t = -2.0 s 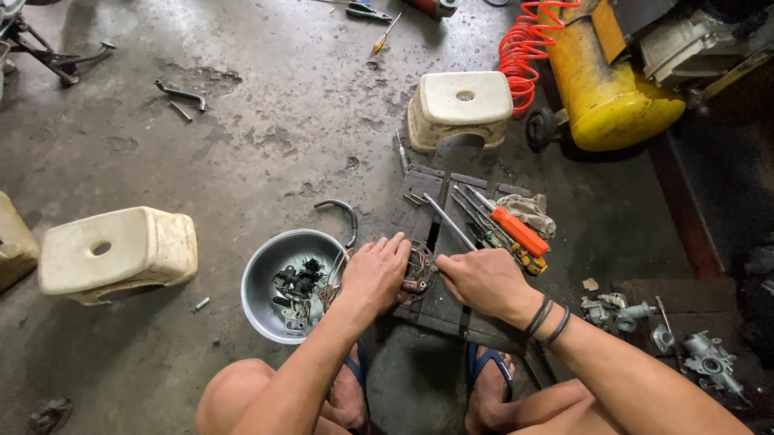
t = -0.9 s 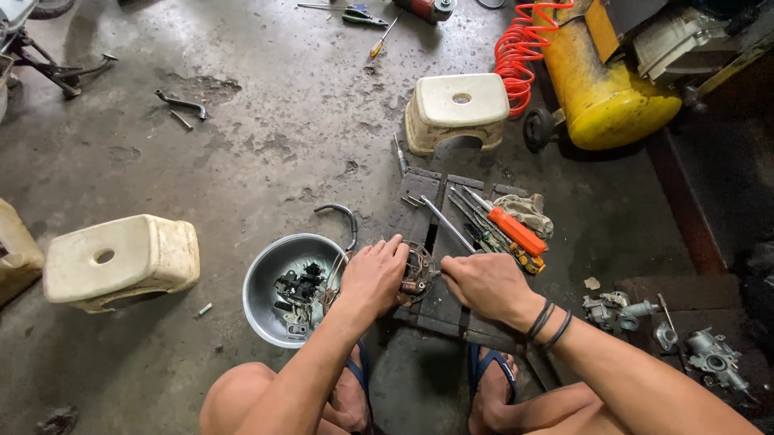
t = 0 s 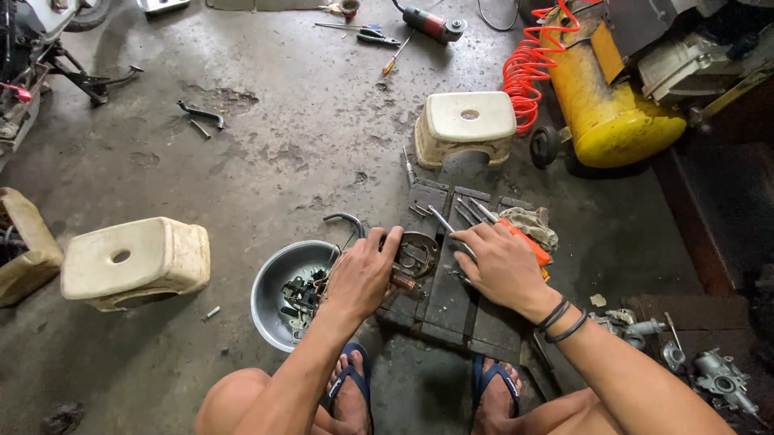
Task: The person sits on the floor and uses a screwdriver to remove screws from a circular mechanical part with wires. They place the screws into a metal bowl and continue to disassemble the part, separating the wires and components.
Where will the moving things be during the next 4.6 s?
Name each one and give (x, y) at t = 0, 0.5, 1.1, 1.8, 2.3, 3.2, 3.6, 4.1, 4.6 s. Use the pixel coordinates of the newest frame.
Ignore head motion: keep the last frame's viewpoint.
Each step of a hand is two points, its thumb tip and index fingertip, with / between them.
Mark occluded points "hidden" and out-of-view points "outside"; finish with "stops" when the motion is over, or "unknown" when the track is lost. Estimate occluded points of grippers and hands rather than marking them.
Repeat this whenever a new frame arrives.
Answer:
circular metal stator plate with coil and wires: (410, 260) (426, 256) (438, 256) (450, 253) (448, 251) (459, 244) (460, 242) (464, 247) (437, 233)
left hand: (386, 284)/(395, 229) (435, 286)/(409, 211) (435, 283)/(432, 233) (447, 278)/(446, 239) (444, 265)/(444, 237) (408, 241)/(405, 219) (398, 240)/(402, 218) (406, 241)/(408, 219) (418, 256)/(392, 226)
right hand: (458, 255)/(456, 237) (457, 244)/(442, 239) (473, 242)/(457, 240) (480, 241)/(466, 237) (463, 240)/(459, 244) (480, 227)/(473, 227) (480, 224)/(471, 227) (483, 232)/(478, 236) (451, 260)/(449, 244)

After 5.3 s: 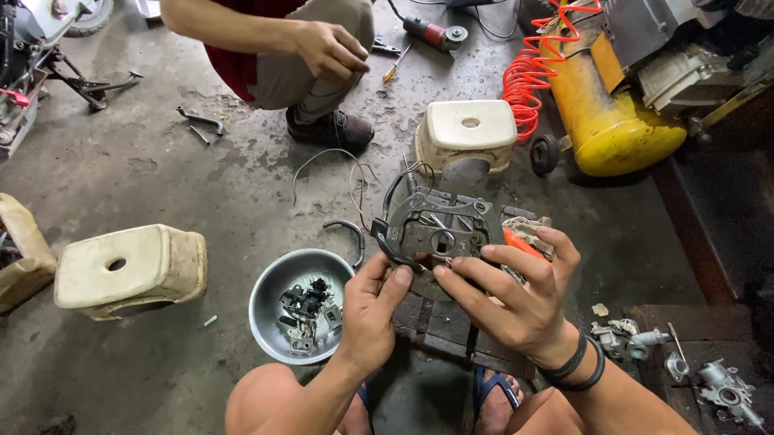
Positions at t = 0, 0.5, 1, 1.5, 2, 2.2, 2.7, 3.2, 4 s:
circular metal stator plate with coil and wires: (440, 237) (446, 238) (444, 237) (417, 192) (411, 165) (416, 161) outside stops
left hand: (406, 271)/(419, 255) (407, 269)/(421, 247) (409, 264)/(421, 244) (377, 215)/(383, 201) (376, 212)/(379, 201) (379, 210)/(382, 199) (402, 214)/(398, 197) (399, 208)/(380, 184) (417, 213)/(399, 172)
right hand: (453, 267)/(439, 272) (458, 268)/(442, 275) (457, 266)/(446, 273) (437, 192)/(445, 181) (437, 159)/(436, 159) (440, 155)/(438, 153) (439, 160)/(443, 144) (422, 229)/(396, 211) (475, 221)/(458, 215)

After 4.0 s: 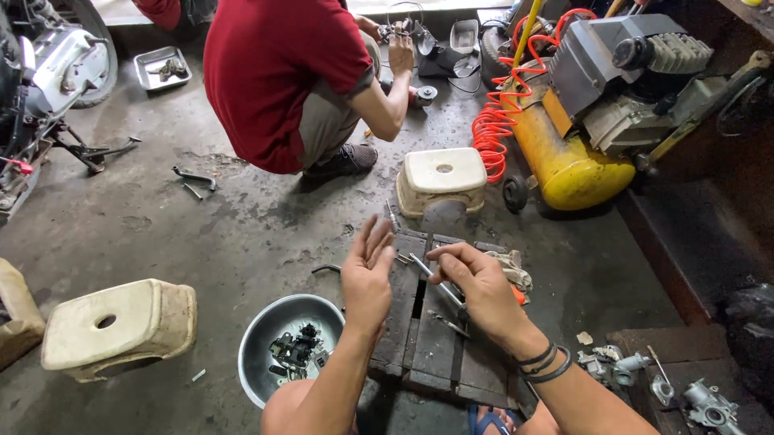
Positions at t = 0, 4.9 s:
left hand: (394, 251)/(375, 215) (504, 428)/(501, 421)
right hand: (443, 255)/(428, 250) (434, 279)/(432, 266)

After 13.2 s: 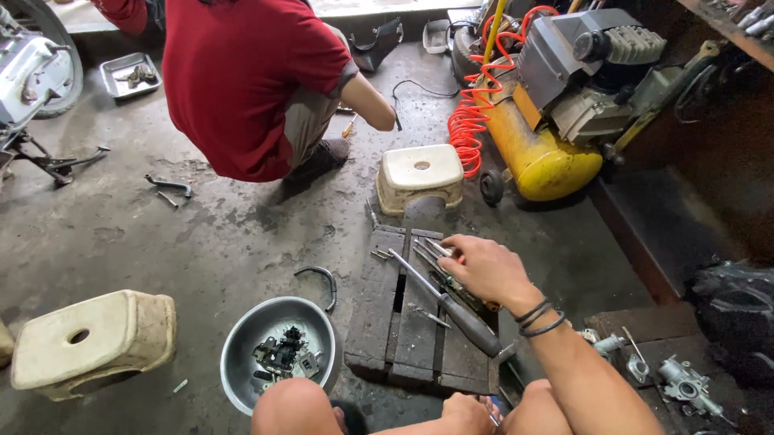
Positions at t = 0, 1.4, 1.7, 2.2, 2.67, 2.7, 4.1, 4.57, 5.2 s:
small thin metal tool: (432, 318) (410, 286) (404, 283) (412, 283) (419, 331) (421, 334) (429, 264) hidden hidden
right hand: (443, 263)/(442, 248) (411, 300)/(420, 290) (412, 290)/(417, 282) (420, 290)/(425, 281) (426, 324)/(426, 325) (425, 329)/(426, 329) (424, 275)/(426, 268) (439, 281)/(443, 263) (442, 304)/(455, 289)

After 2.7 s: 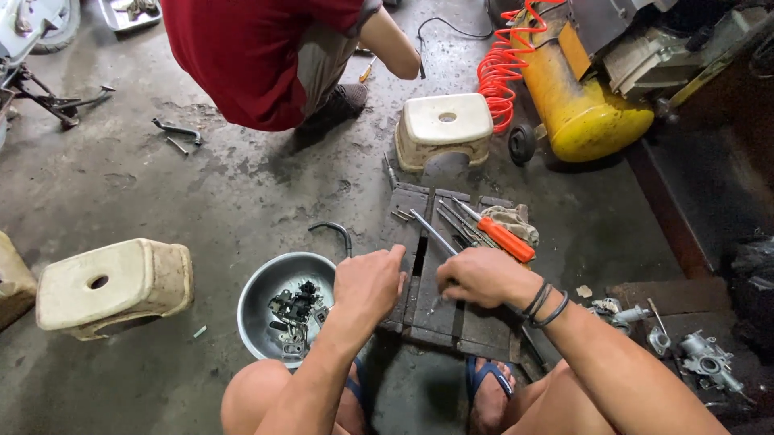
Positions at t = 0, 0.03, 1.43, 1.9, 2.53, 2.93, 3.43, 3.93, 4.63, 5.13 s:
long screwdriver with black handle: (452, 251) (452, 251) (452, 251) (452, 251) (470, 269) (503, 210) (494, 217) (485, 222) (481, 220) (492, 230)
small thin metal tool: (438, 300) (439, 302) (454, 231) hidden hidden hidden hidden hidden hidden hidden
left hand: (402, 276)/(397, 260) (403, 276)/(396, 260) (389, 264)/(394, 250) (400, 284)/(393, 260) (400, 292)/(393, 258) (405, 295)/(399, 259) (410, 296)/(403, 261) (412, 295)/(400, 264) (401, 296)/(394, 288) (359, 299)/(363, 284)
right hand: (445, 293)/(445, 293) (444, 298)/(445, 297) (446, 242)/(449, 234) (461, 248)/(466, 229) (462, 272)/(477, 256) (499, 218)/(500, 203) (486, 223)/(489, 207) (474, 229)/(486, 212) (468, 221)/(484, 219) (418, 224)/(417, 214)

